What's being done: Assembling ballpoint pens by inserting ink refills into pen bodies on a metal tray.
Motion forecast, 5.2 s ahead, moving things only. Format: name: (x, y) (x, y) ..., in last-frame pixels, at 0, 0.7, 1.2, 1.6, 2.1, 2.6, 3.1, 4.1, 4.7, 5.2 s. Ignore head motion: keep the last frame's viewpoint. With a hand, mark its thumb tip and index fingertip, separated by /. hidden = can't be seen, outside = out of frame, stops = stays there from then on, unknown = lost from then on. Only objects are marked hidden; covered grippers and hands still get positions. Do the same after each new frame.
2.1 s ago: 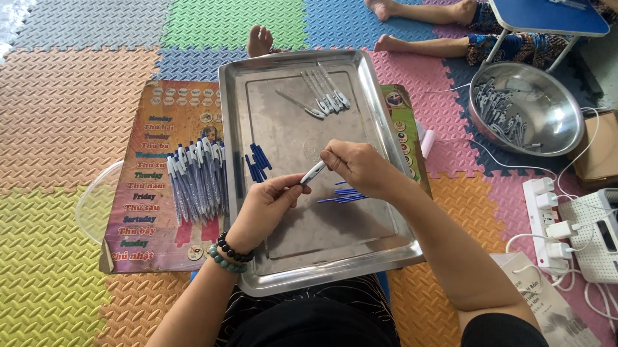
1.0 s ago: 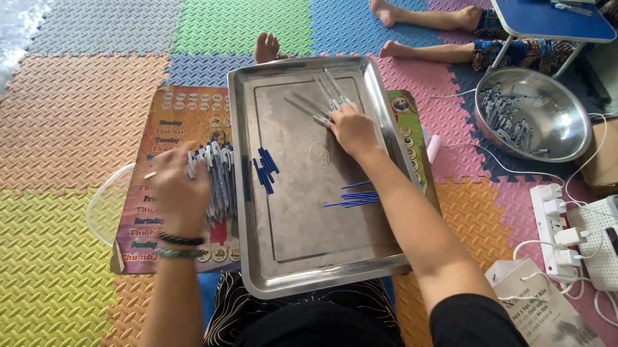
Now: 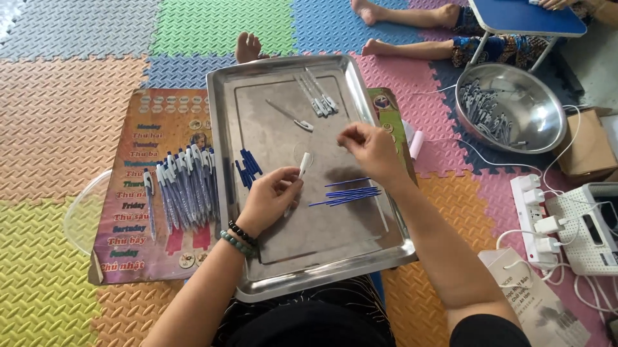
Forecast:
clear pen body with white clip: (300, 177) (301, 177) (298, 175) (301, 176) (292, 173) (293, 171) (251, 157) (216, 158) (241, 156) (271, 166)
thin blue ink refill: (347, 182) (347, 182) (343, 134) (324, 126) hidden hidden hidden hidden hidden hidden
dark blue pen plunger: hidden hidden hidden hidden hidden hidden hidden hidden (282, 164) (293, 135)
left hand: (302, 187)/(301, 172) (301, 183)/(303, 168) (299, 183)/(302, 168) (301, 184)/(303, 169) (294, 179)/(297, 164) (296, 180)/(299, 165) (252, 160)/(255, 146) (215, 160)/(203, 148) (241, 156)/(236, 141) (274, 164)/(271, 149)
right hand: (336, 140)/(338, 140) (319, 157)/(314, 156) (344, 127)/(351, 113) (336, 112)/(348, 92) (321, 171)/(319, 165) (341, 197)/(340, 190) (316, 158)/(315, 156) (265, 153)/(265, 150) (291, 163)/(287, 158) (288, 142)/(289, 120)

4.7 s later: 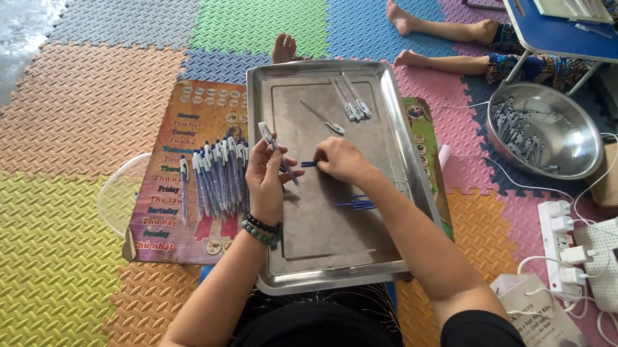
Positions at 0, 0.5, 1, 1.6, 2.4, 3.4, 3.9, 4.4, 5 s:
clear pen body with white clip: (277, 151) (304, 164) (318, 165) (322, 167) (322, 166) (324, 169) (325, 167) (324, 166) (167, 160)
dark blue pen plunger: (310, 164) (328, 135) (345, 132) (337, 150) (343, 145) hidden hidden hidden hidden
left hand: (276, 151)/(273, 136) (306, 162)/(305, 147) (317, 172)/(319, 154) (315, 172)/(323, 154) (316, 171)/(324, 155) (319, 174)/(325, 161) (320, 175)/(327, 162) (319, 172)/(325, 158) (172, 171)/(167, 162)
right hand: (320, 164)/(316, 158) (324, 142)/(326, 120) (344, 125)/(345, 113) (338, 151)/(337, 147) (350, 136)/(339, 136) (345, 144)/(350, 164) (344, 140)/(353, 167) (339, 139)/(348, 168) (342, 126)/(342, 121)

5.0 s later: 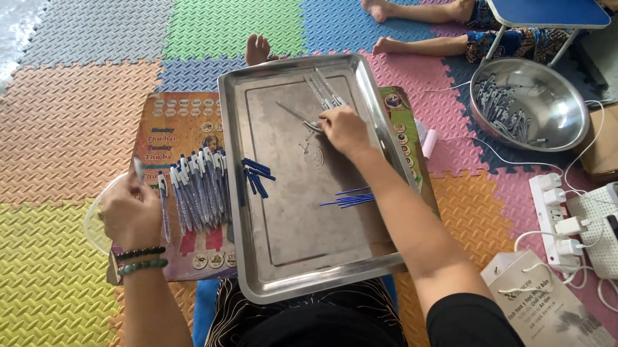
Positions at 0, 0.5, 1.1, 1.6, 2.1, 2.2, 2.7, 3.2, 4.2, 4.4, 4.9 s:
clear pen body with white clip: (140, 179) (158, 205) stops
clear pen body with white clip: (300, 118) (292, 152) (291, 180) (302, 180) (306, 182) (307, 182) (305, 181) (312, 185) (232, 170) (233, 172) (276, 181)
thin blue ink refill: hidden (358, 190) (358, 190) (358, 190) (358, 190) (358, 190) (355, 190) (364, 147) hidden hidden hidden
dark blue pen plunger: hidden hidden hidden hidden hidden hidden hidden hidden hidden (261, 166) (299, 152)
small metal spring: hidden hidden hidden (317, 144) (325, 155) (322, 153) hidden hidden hidden hidden hidden
left hand: (147, 189)/(141, 181) (272, 168)/(274, 147) (296, 189)/(296, 173) (299, 192)/(300, 172) (302, 194)/(305, 174) (302, 194)/(305, 173) (303, 192)/(305, 173) (309, 198)/(313, 175) (234, 181)/(229, 160) (239, 185)/(233, 163) (274, 191)/(277, 167)
right hand: (319, 123)/(319, 118) (309, 149)/(309, 142) (316, 154)/(318, 149) (332, 147)/(326, 149) (328, 147)/(328, 144) (324, 151)/(323, 148) (354, 182)/(353, 179) (364, 141)/(363, 132) (257, 164)/(259, 160) (266, 167)/(268, 163) (305, 148)/(302, 146)

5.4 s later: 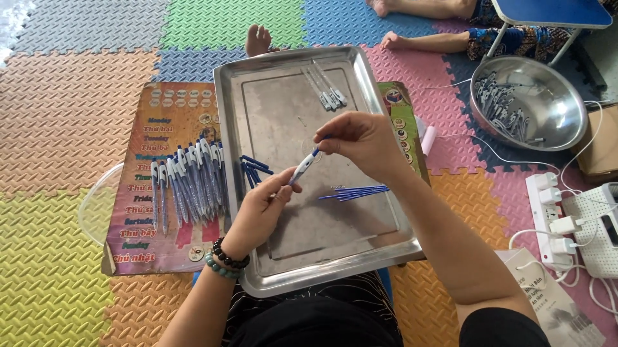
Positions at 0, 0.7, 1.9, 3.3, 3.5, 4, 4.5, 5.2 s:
clear pen body with white clip: (316, 89) (316, 89) (316, 89) (266, 147) (260, 165) (283, 175) (300, 180) (298, 185)
left hand: (287, 188)/(297, 164) (293, 191)/(297, 163) (299, 198)/(302, 171) (261, 164)/(263, 144) (262, 175)/(263, 160) (286, 183)/(285, 166) (300, 188)/(301, 170) (297, 191)/(305, 169)
right hand: (317, 144)/(317, 129) (314, 141)/(307, 140) (314, 143)/(323, 149) (278, 144)/(281, 136) (294, 115)/(299, 110) (286, 134)/(287, 132) (311, 152)/(307, 148) (344, 167)/(344, 163)

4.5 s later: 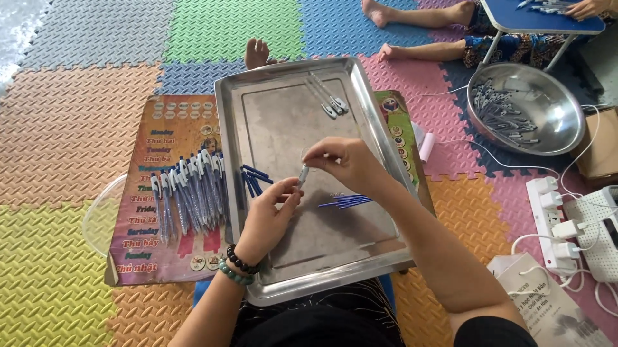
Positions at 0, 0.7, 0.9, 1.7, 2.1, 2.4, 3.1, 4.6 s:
clear pen body with white clip: (297, 189) (296, 194) (302, 196) (215, 184) (254, 190) (273, 185) (292, 197) (230, 189)
dark blue pen plunger: hidden hidden hidden hidden (275, 148) (294, 157) (305, 156) hidden
left hand: (298, 197)/(299, 179) (295, 200)/(303, 178) (302, 204)/(309, 182) (220, 192)/(222, 168) (257, 194)/(260, 172) (273, 196)/(275, 171) (292, 205)/(296, 178) (237, 197)/(240, 176)
right hand: (308, 161)/(303, 158) (341, 175)/(341, 172) (340, 139)/(356, 104) (257, 175)/(260, 171) (283, 156)/(279, 149) (306, 156)/(300, 153) (304, 156)/(297, 144) (330, 110)/(319, 102)

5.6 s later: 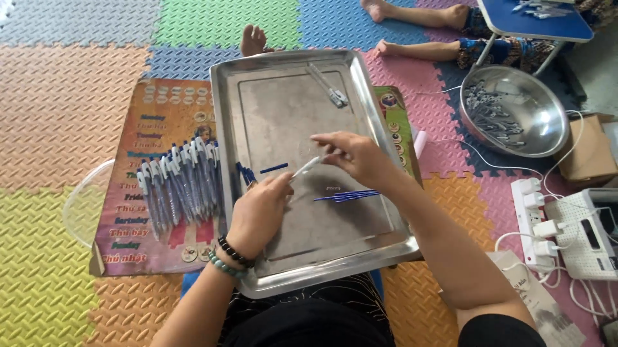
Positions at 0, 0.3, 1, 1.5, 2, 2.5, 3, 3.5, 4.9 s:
clear pen body with white clip: (297, 173) (298, 189) (301, 194) (306, 198) (305, 199) (253, 182) (279, 186) (291, 193) (292, 198)
thin blue ink refill: hidden hidden hidden (350, 163) (333, 151) hidden hidden hidden hidden
dark blue pen plunger: (274, 168) (274, 168) (274, 168) (274, 168) (274, 168) (271, 171) (301, 146) (315, 169) hidden
left hand: (288, 192)/(293, 171) (301, 205)/(306, 190) (306, 203)/(311, 186) (306, 212)/(312, 194) (305, 212)/(311, 194) (255, 197)/(260, 177) (278, 201)/(279, 176) (285, 204)/(291, 181) (290, 215)/(293, 192)
right hand: (322, 160)/(315, 139) (339, 160)/(340, 158) (334, 178)/(332, 172) (351, 159)/(356, 136) (338, 143)/(349, 120) (277, 167)/(277, 165) (308, 149)/(302, 142) (320, 166)/(318, 167) (306, 158)/(313, 172)

